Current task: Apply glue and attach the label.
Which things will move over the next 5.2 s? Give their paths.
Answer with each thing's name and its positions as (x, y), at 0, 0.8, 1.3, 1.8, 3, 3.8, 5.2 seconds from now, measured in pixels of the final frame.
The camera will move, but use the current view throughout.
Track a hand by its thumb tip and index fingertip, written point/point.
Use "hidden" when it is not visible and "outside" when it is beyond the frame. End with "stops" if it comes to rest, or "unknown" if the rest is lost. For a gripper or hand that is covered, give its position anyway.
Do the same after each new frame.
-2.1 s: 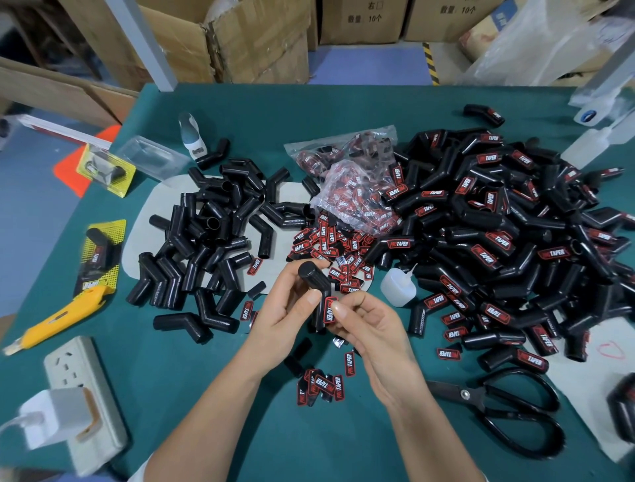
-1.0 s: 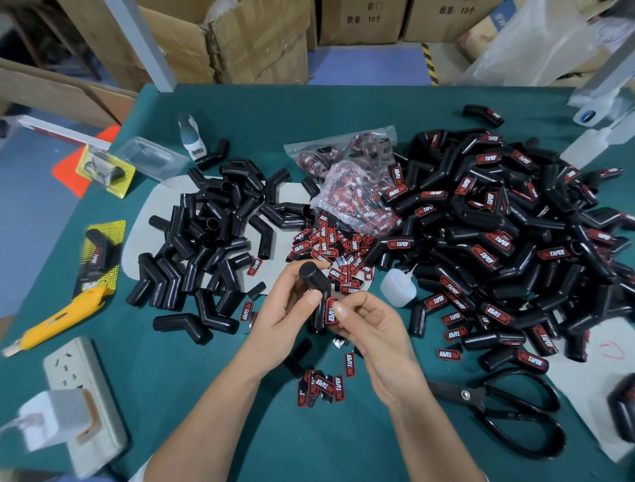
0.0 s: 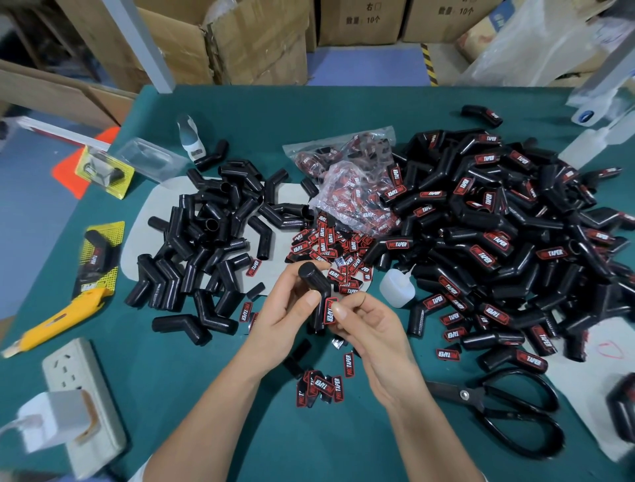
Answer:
left hand: (316, 289)/(324, 266) (316, 288)/(321, 267) (317, 290)/(321, 267) (313, 292)/(320, 267) (313, 292)/(320, 268) (315, 285)/(323, 262) (317, 290)/(318, 250)

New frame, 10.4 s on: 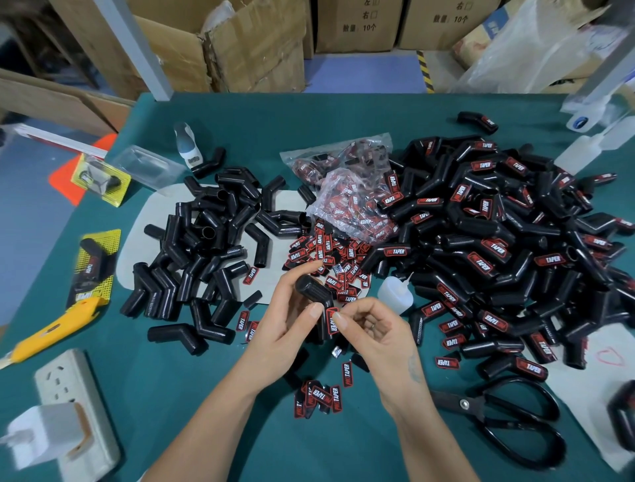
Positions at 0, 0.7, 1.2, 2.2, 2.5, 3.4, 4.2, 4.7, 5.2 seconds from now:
black angled plastic tube: (321, 297) (322, 298) (307, 284) (313, 296) (314, 295) (312, 295) (312, 296) (316, 300) (317, 300)
red TAPER label: (332, 321) (332, 321) (328, 288) (331, 300) (332, 299) (331, 300) (331, 301) (334, 305) (335, 305)
left hand: (319, 301)/(320, 263) (319, 300)/(319, 264) (306, 289)/(293, 277) (319, 301)/(309, 286) (311, 296)/(309, 283) (310, 293)/(306, 282) (319, 300)/(307, 283) (322, 304)/(309, 292) (324, 306)/(313, 294)
right hand: (335, 316)/(339, 318) (337, 315)/(342, 316) (350, 304)/(338, 298) (338, 308)/(338, 314) (342, 307)/(342, 309) (356, 299)/(338, 310) (340, 309)/(335, 309) (342, 305)/(336, 308) (341, 308)/(340, 312)

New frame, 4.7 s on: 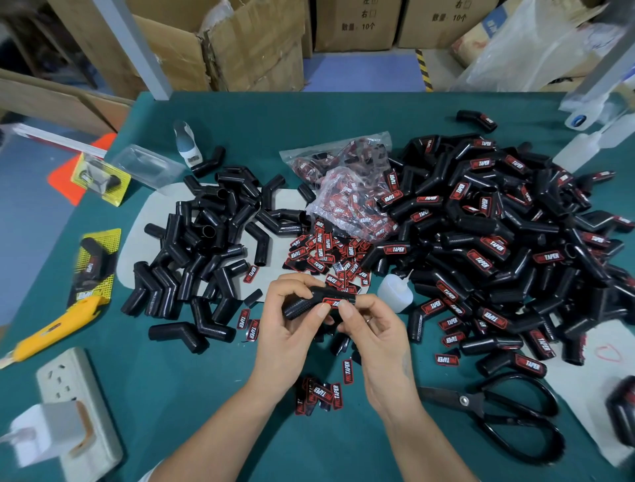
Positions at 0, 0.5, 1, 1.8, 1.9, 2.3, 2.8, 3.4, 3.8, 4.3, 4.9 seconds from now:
red TAPER label: (334, 302) (335, 302) (337, 304) (334, 318) (334, 316) (337, 312) (339, 311) (339, 309) (335, 302) stops
left hand: (322, 301)/(309, 290) (324, 303)/(313, 292) (322, 304)/(316, 297) (314, 311)/(325, 310) (314, 308)/(326, 308) (317, 306)/(326, 304) (323, 307)/(329, 303) (323, 307)/(331, 302) (318, 300)/(327, 293) stops
right hand: (342, 302)/(337, 305) (341, 305)/(340, 309) (344, 306)/(343, 312) (343, 311)/(345, 320) (343, 311)/(346, 319) (346, 308)/(348, 317) (346, 307)/(349, 318) (353, 305)/(348, 317) (365, 303)/(367, 298) (348, 308)/(344, 300) (347, 306)/(343, 295)

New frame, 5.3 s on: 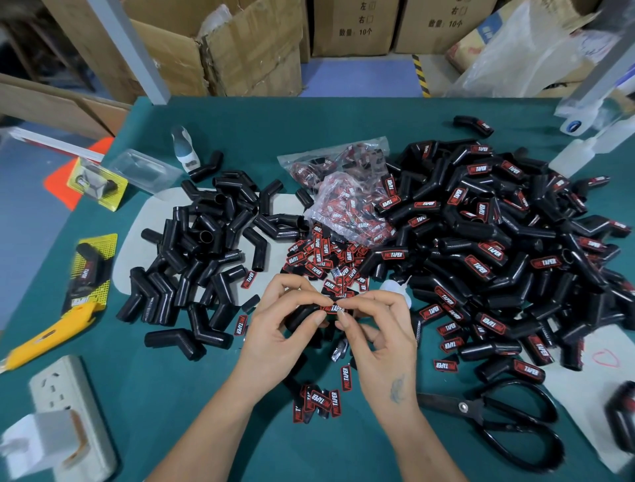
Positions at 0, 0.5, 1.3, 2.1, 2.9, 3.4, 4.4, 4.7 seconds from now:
right hand: (345, 312)/(341, 302) (361, 305)/(355, 302) (346, 310)/(343, 313) (340, 311)/(338, 313) (345, 311)/(337, 315) (360, 306)/(360, 299) (342, 315)/(339, 306) (342, 314)/(340, 304)

